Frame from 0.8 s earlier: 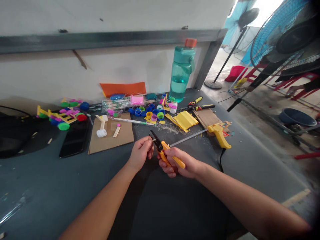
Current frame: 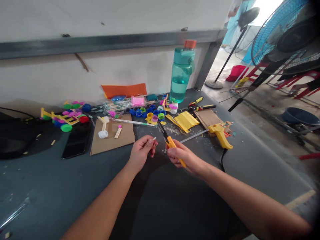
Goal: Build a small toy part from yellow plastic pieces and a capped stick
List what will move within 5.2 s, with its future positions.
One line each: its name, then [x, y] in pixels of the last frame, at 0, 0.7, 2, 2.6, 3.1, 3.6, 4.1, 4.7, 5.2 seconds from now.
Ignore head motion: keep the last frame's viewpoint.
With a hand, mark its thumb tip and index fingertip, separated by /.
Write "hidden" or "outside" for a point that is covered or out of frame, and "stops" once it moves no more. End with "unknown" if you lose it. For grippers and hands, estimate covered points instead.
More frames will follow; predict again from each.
orange-handled wire stripper pliers: [170, 142] [162, 148] [163, 149] [162, 149] [162, 150] [163, 149] [162, 150] [161, 151] [169, 145]
left hand: [153, 139]/[155, 144] [154, 141]/[155, 145] [155, 143]/[155, 146] [155, 143]/[154, 145] [155, 145]/[155, 148] [155, 144]/[155, 147] [155, 147]/[152, 149] [154, 148]/[153, 150] [154, 142]/[154, 148]
right hand: [167, 151]/[169, 150] [162, 163]/[167, 149] [165, 162]/[169, 150] [164, 161]/[168, 147] [164, 165]/[168, 152] [163, 162]/[168, 149] [163, 165]/[167, 149] [165, 164]/[168, 154] [165, 158]/[171, 149]

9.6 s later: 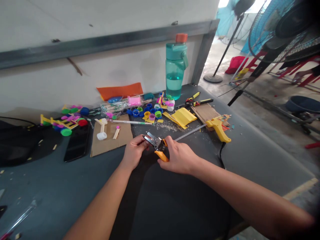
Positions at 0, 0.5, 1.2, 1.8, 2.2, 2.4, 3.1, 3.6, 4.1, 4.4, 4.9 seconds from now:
orange-handled wire stripper pliers: [159, 146] [159, 146] [159, 146] [160, 146] [159, 147] [159, 148] [160, 147] [168, 137] [168, 129] [163, 139] [152, 135]
short pale stick piece: hidden hidden hidden hidden hidden hidden hidden [148, 138] [133, 136] [130, 135] [127, 132]
left hand: [150, 141]/[151, 142] [151, 142]/[151, 140] [151, 142]/[152, 141] [151, 142]/[152, 143] [151, 143]/[151, 143] [151, 144]/[151, 145] [151, 144]/[152, 144] [148, 139]/[151, 138] [132, 130]/[133, 133] [127, 131]/[128, 132] [124, 131]/[126, 129]
right hand: [160, 160]/[165, 147] [159, 159]/[165, 145] [159, 161]/[164, 146] [161, 158]/[165, 147] [159, 162]/[164, 146] [159, 163]/[164, 146] [163, 158]/[165, 149] [164, 147]/[173, 142] [166, 142]/[173, 130] [165, 148]/[171, 133] [157, 144]/[153, 126]

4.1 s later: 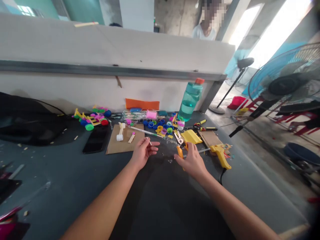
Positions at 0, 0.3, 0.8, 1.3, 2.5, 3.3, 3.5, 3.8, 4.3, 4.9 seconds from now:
orange-handled wire stripper pliers: [181, 144] [174, 152] [164, 146] [164, 141] stops
short pale stick piece: [150, 143] [148, 141] [145, 139] [153, 145] [162, 149] [163, 150] [164, 151] [167, 153] [166, 150] [163, 147]
left hand: [151, 138]/[150, 140] [148, 137]/[147, 139] [144, 137]/[145, 136] [154, 145]/[152, 141] [162, 147]/[163, 147] [165, 150]/[164, 153] [166, 152]/[165, 155] [167, 154]/[167, 156] [166, 149]/[167, 149] [164, 148]/[165, 146]
right hand: [176, 155]/[183, 146] [173, 161]/[179, 148] [166, 156]/[164, 139] [152, 152]/[152, 141] [167, 151]/[165, 142] [161, 156]/[163, 146] [164, 154]/[165, 150] [171, 146]/[170, 150] [168, 148]/[168, 150] [166, 148]/[166, 150]

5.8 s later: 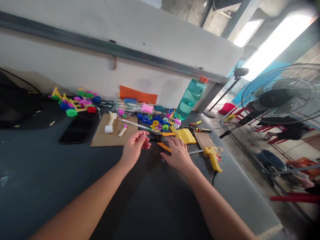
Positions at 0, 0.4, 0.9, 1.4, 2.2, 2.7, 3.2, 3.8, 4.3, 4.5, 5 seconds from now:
orange-handled wire stripper pliers: [162, 139] [162, 138] [160, 136] [172, 147] [174, 148] [165, 149] stops
short pale stick piece: [145, 134] [142, 133] [156, 143] [161, 148] [155, 138] [151, 140] [151, 141] [151, 142] hidden hidden hidden
left hand: [148, 134]/[149, 134] [145, 134]/[146, 136] [157, 144]/[157, 149] [162, 149]/[163, 154] [156, 139]/[156, 139] [152, 143]/[155, 147] stops
right hand: [164, 151]/[166, 139] [172, 146]/[168, 142] [167, 150]/[166, 144] [168, 158]/[155, 148] [164, 155]/[162, 149] [162, 157]/[165, 150] [161, 157]/[165, 148] [160, 158]/[164, 150] [159, 156]/[164, 149] [159, 157]/[164, 149] [157, 159]/[162, 152]

